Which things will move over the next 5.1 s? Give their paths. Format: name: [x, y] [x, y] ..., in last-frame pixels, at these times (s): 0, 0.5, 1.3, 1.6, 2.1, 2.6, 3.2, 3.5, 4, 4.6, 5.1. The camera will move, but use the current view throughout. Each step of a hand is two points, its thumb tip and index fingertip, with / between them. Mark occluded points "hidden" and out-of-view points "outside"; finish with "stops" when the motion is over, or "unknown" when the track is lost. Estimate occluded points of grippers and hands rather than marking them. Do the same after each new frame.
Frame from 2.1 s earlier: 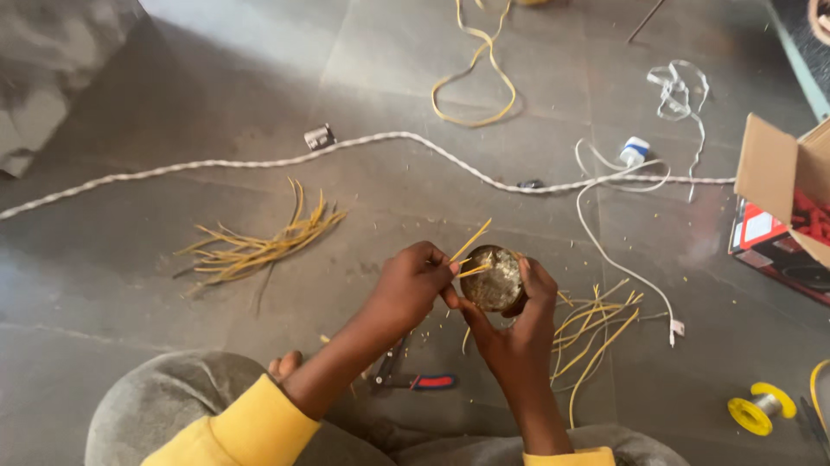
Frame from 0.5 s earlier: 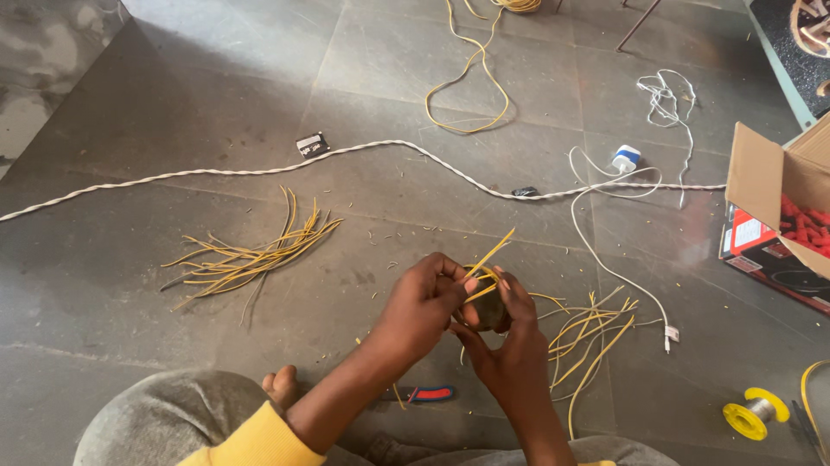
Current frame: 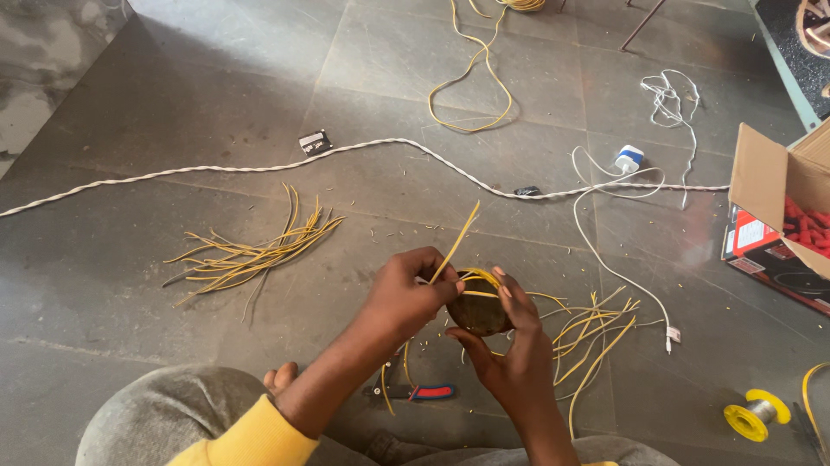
round metal flux tin: [480, 303] [477, 304] [488, 294] [488, 296] [497, 295] [492, 298] [504, 293] [500, 293] [509, 295] stops
few short yellow wires: [437, 276] [435, 271] [436, 279] [447, 286] [446, 284] [453, 287] [462, 294] [472, 299] [463, 296] [458, 290] [470, 296]
left hand: [458, 283]/[452, 285] [463, 283]/[457, 286] [466, 280]/[460, 282] [479, 288]/[473, 291] [476, 284]/[478, 292] [476, 290]/[471, 291] [486, 305]/[481, 306] [488, 313]/[483, 307] [490, 307]/[487, 306] [473, 298]/[455, 287] [492, 315]/[473, 302]
right hand: [449, 332]/[506, 289] [449, 335]/[502, 290] [454, 324]/[521, 281] [459, 322]/[522, 283] [465, 323]/[534, 283] [463, 324]/[523, 289] [474, 319]/[540, 283] [474, 320]/[536, 282] [479, 322]/[545, 281] [476, 327]/[554, 285] [482, 321]/[551, 286]

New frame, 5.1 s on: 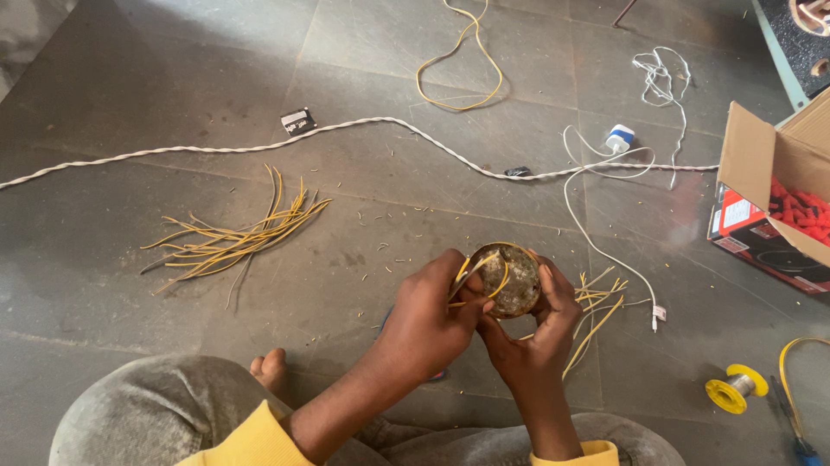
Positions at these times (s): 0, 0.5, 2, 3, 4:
round metal flux tin: [504, 280] [518, 272] [638, 322] outside outside
few short yellow wires: [464, 282] [460, 280] [316, 212] hidden hidden
small bundle of yellow wires: [597, 304] [597, 304] [597, 304] [560, 278] [595, 303]
left hand: [487, 302]/[468, 288] [481, 296]/[469, 287] [352, 211]/[332, 197] [413, 235]/[390, 216] [409, 260]/[392, 241]
right hand: [476, 307]/[548, 271] [489, 306]/[564, 266] [631, 295]/[673, 307] [513, 296]/[549, 285] [579, 321]/[603, 314]

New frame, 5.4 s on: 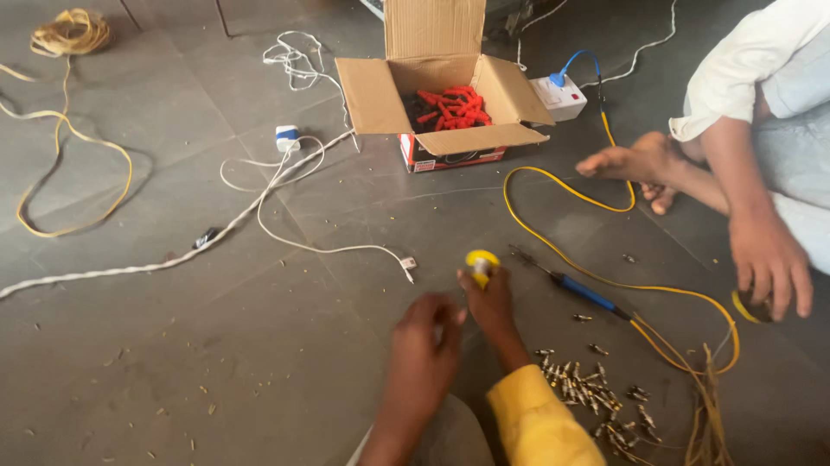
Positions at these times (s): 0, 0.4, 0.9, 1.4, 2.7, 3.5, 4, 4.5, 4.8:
yellow solder spool: [481, 268] [398, 330] [307, 392] [454, 321] [421, 260] stops
handful of metal connectors: [577, 384] [577, 384] [577, 384] hidden [583, 399] [584, 388] [388, 330] [252, 358] [217, 360]
single metal connector: hidden hidden hidden hidden hidden hidden hidden [174, 369] [110, 350]
left hand: [445, 320]/[442, 309] [387, 341]/[372, 301] outside [215, 403]/[221, 396] [292, 348]/[275, 336] [138, 364]/[120, 366] outside [210, 447]/[206, 447] [138, 377]/[132, 364]
right hand: [461, 270]/[479, 266] [443, 310]/[410, 310] [346, 357]/[338, 358] [451, 299]/[459, 308] [562, 372]/[585, 352] [581, 386]/[589, 376] [401, 284]/[405, 287] [282, 336]/[278, 324] [316, 290]/[314, 282]

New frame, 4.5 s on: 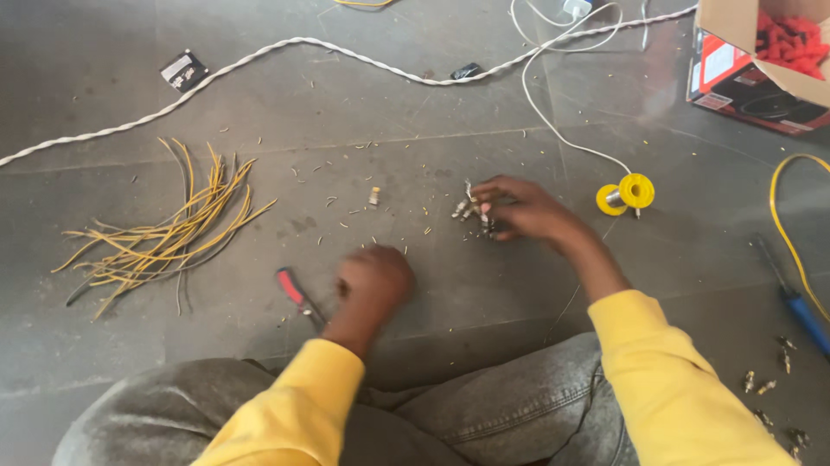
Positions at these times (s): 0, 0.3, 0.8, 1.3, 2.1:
red-handled wire stripper: [309, 306] [297, 284] stops
handful of metal connectors: [475, 211] [496, 195] stops
single metal connector: [375, 197] [337, 157] [414, 168] [505, 180] [523, 187]
left hand: [390, 274]/[381, 273] [352, 190]/[347, 177] [370, 166]/[375, 145] [501, 182]/[502, 169] [506, 182]/[520, 174]
right hand: [489, 204]/[483, 191] [582, 167]/[577, 159] [588, 168]/[582, 167] [531, 187]/[525, 176] [534, 186]/[535, 177]

